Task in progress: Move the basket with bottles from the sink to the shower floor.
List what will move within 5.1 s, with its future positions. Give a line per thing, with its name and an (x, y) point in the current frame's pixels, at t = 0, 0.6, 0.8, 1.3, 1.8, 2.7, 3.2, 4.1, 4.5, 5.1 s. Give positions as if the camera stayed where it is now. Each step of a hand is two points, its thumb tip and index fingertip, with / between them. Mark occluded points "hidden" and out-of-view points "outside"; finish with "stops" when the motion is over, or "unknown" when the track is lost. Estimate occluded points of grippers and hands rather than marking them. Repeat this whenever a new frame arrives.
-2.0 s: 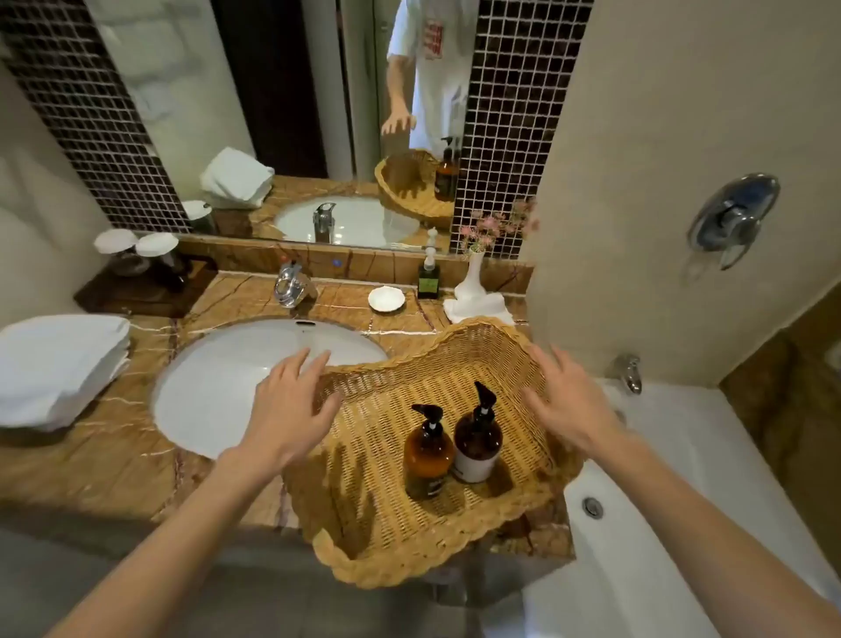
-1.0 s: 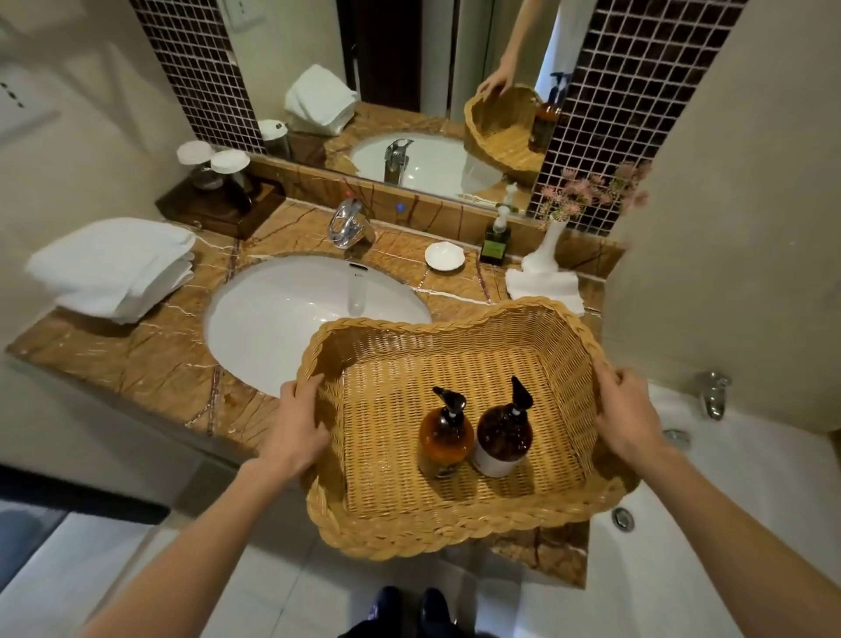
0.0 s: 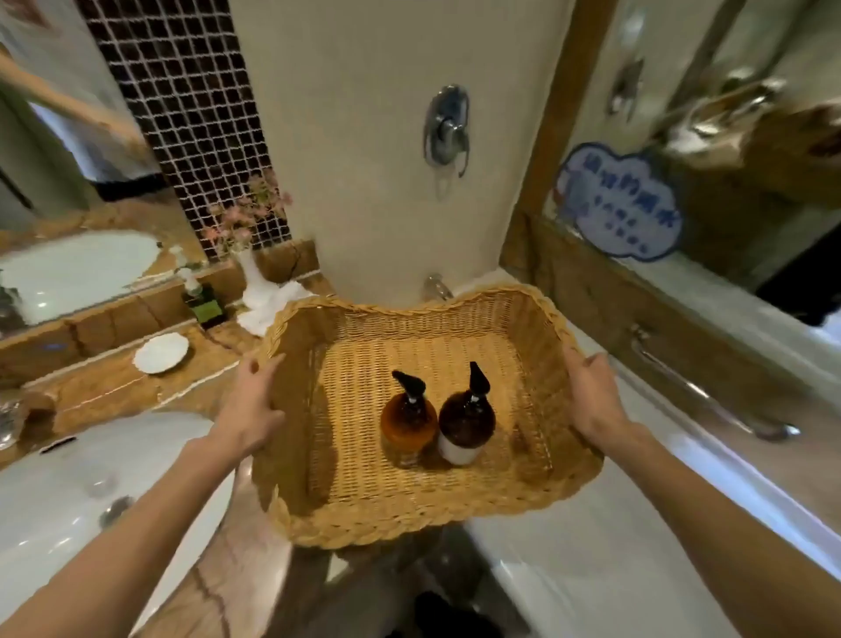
wicker basket: (426, 413) outside outside hidden hidden hidden hidden hidden hidden hidden
amber pump bottle with black label: (409, 422) outside outside hidden hidden hidden hidden hidden hidden hidden
amber pump bottle with white label: (465, 424) outside outside hidden hidden hidden hidden hidden hidden hidden
left hand: (283, 408)/(281, 351) (608, 541)/(647, 488) outside unknown
right hand: (548, 375)/(558, 344) outside unknown

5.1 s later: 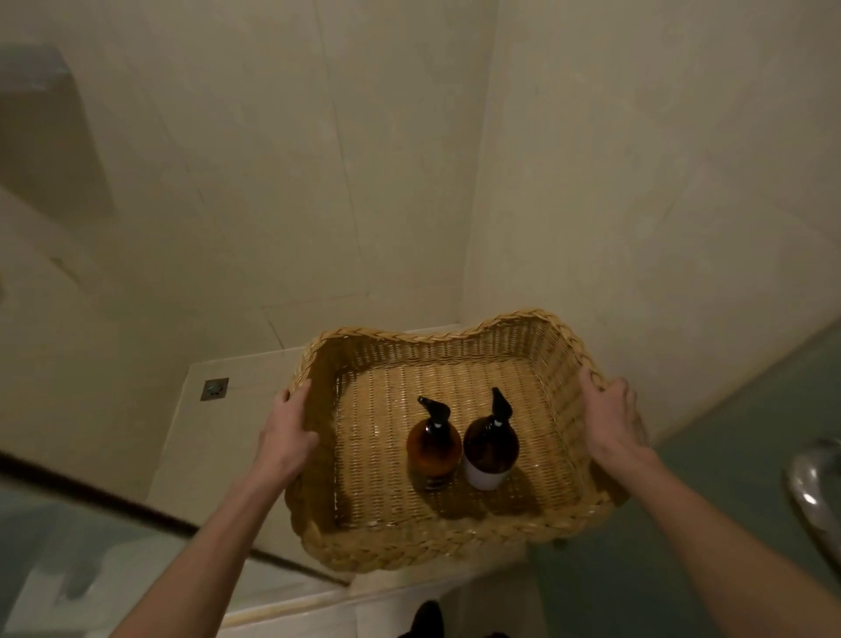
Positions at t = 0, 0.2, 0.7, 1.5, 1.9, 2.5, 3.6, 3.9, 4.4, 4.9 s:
wicker basket: (449, 439) (444, 399) (423, 351) (353, 262) (325, 252) (262, 243) (223, 286) (220, 294) (221, 354) (244, 403)
amber pump bottle with black label: (434, 449) (430, 412) (409, 365) (347, 277) (321, 267) (263, 256) (237, 294) (235, 303) (234, 363) (254, 410)
amber pump bottle with white label: (490, 449) (483, 413) (456, 362) (380, 272) (349, 258) (284, 244) (231, 275) (228, 285) (232, 342) (251, 391)
left hand: (307, 433)/(308, 374) (312, 394)/(310, 339) (300, 361)/(294, 314) (260, 297)/(237, 265) (241, 296)/(211, 271) (199, 298)/(158, 282) (241, 333)/(188, 345) (238, 344)/(186, 357) (228, 407)/(186, 420) (254, 454)/(220, 468)
right hand: (584, 381)/(600, 376) (572, 342)/(594, 347) (526, 317)/(530, 275) (416, 216)/(409, 190) (378, 202)/(362, 177) (299, 189)/(275, 171) (203, 238)/(162, 231) (185, 243)/(173, 248) (212, 306)/(183, 305) (235, 361)/(205, 358)

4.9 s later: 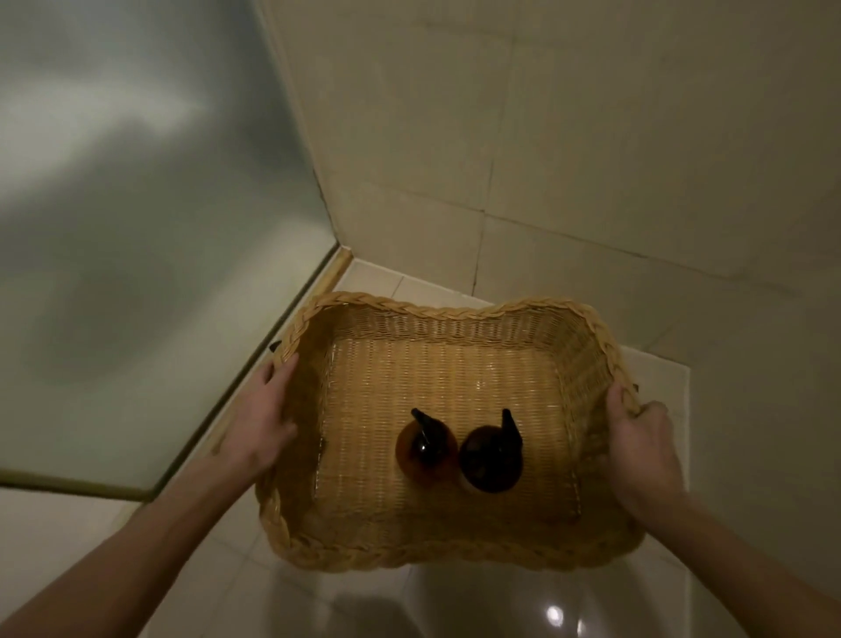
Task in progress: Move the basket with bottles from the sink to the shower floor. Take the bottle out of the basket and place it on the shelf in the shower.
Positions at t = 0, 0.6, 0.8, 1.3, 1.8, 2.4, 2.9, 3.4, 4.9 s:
wicker basket: (449, 434) (458, 446) (458, 451) (453, 458) (454, 459) (455, 461) (455, 461) (455, 461) hidden
amber pump bottle with black label: (427, 450) (442, 457) (441, 461) (439, 465) (437, 467) (436, 467) (437, 464) (423, 414) hidden
amber pump bottle with white label: (490, 458) (488, 462) (486, 467) (482, 472) (481, 474) (480, 473) (477, 473) (496, 432) hidden
left hand: (296, 422)/(295, 350) (350, 430)/(348, 381) (350, 436)/(350, 389) (352, 441)/(353, 397) (355, 442)/(351, 401) (446, 499)/(434, 441) (446, 489)/(439, 442) (437, 441)/(425, 391) unknown
right hand: (598, 444)/(619, 372) (566, 461)/(577, 408) (563, 465)/(571, 414) (557, 470)/(564, 421) (556, 474)/(564, 426) (468, 502)/(473, 459) (463, 495)/(463, 460) (480, 456)/(488, 420) unknown

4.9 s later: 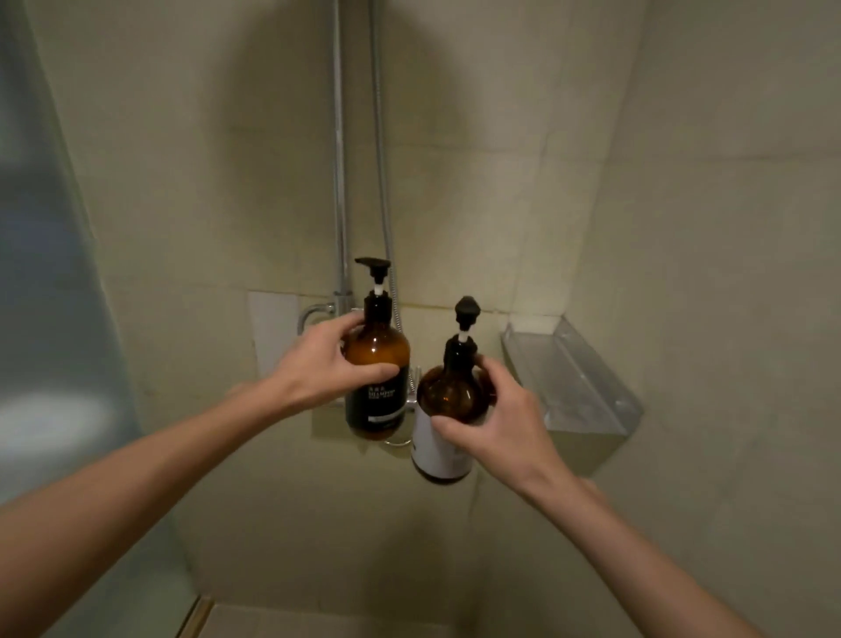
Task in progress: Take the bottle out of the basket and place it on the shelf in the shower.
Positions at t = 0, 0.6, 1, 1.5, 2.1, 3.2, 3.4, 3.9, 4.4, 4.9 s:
amber pump bottle with black label: (377, 368) (524, 285) (553, 295) (549, 311) (542, 310) stops
amber pump bottle with white label: (449, 413) (587, 341) (598, 351) (583, 362) (568, 357) (566, 361) (566, 357) (569, 349) stops
left hand: (399, 370)/(385, 320) (550, 272)/(528, 234) (576, 283)/(556, 253) (572, 299)/(555, 271) (565, 297)/(549, 273) (563, 306)/(550, 283) (545, 291)/(529, 265) (359, 309)/(354, 294) (85, 462)/(76, 438) (56, 575)/(45, 552)
right hand: (425, 421)/(451, 358) (559, 324)/(595, 277) (566, 329)/(599, 288) (559, 332)/(583, 298) (549, 325)/(574, 291) (545, 324)/(569, 299) (558, 304)/(597, 284) (408, 338)/(429, 306) (220, 474)/(239, 428) (181, 586)/(202, 540)

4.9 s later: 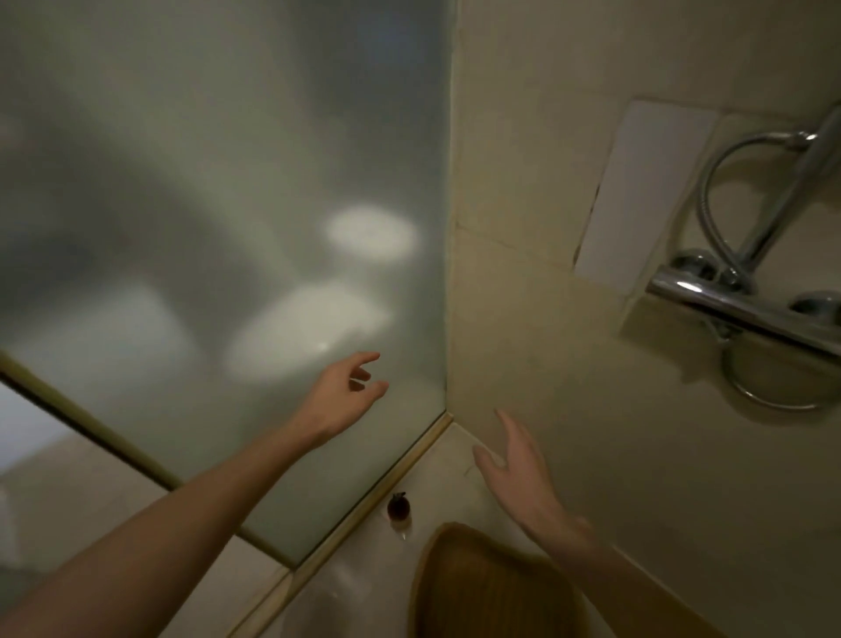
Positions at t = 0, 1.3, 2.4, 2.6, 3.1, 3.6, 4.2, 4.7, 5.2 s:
amber pump bottle with yellow label: (399, 510) (404, 517) (437, 490) (449, 468) (663, 333) outside hidden hidden hidden
left hand: (386, 378)/(379, 350) (402, 504)/(398, 499) (440, 463)/(437, 451) (457, 422)/(455, 407) (716, 211)/(712, 201) unknown
right hand: (475, 443)/(497, 405) (436, 533)/(442, 510) (425, 502)/(447, 460) (433, 482)/(458, 430) (600, 351)/(668, 281) outside unknown

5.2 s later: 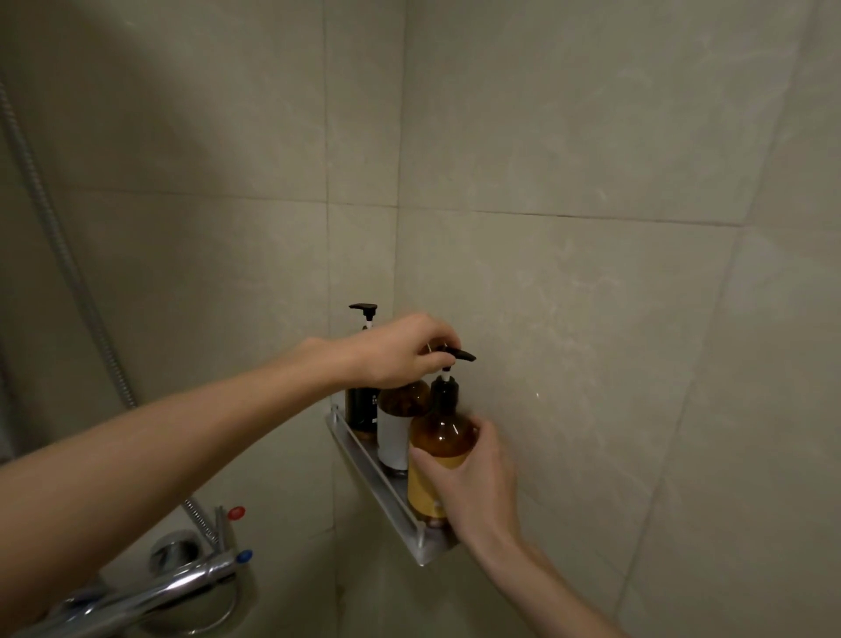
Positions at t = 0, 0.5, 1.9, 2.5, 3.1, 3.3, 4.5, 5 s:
left hand: (455, 355)/(463, 350) (428, 407)/(411, 352) (452, 435)/(443, 396) (450, 437)/(453, 410) (434, 437)/(442, 399) (431, 434)/(443, 399) (431, 440)/(433, 389) (413, 404)/(426, 404)
right hand: (404, 451)/(459, 413) (468, 331)/(461, 306) (428, 339)/(442, 354) (432, 334)/(449, 354) stops

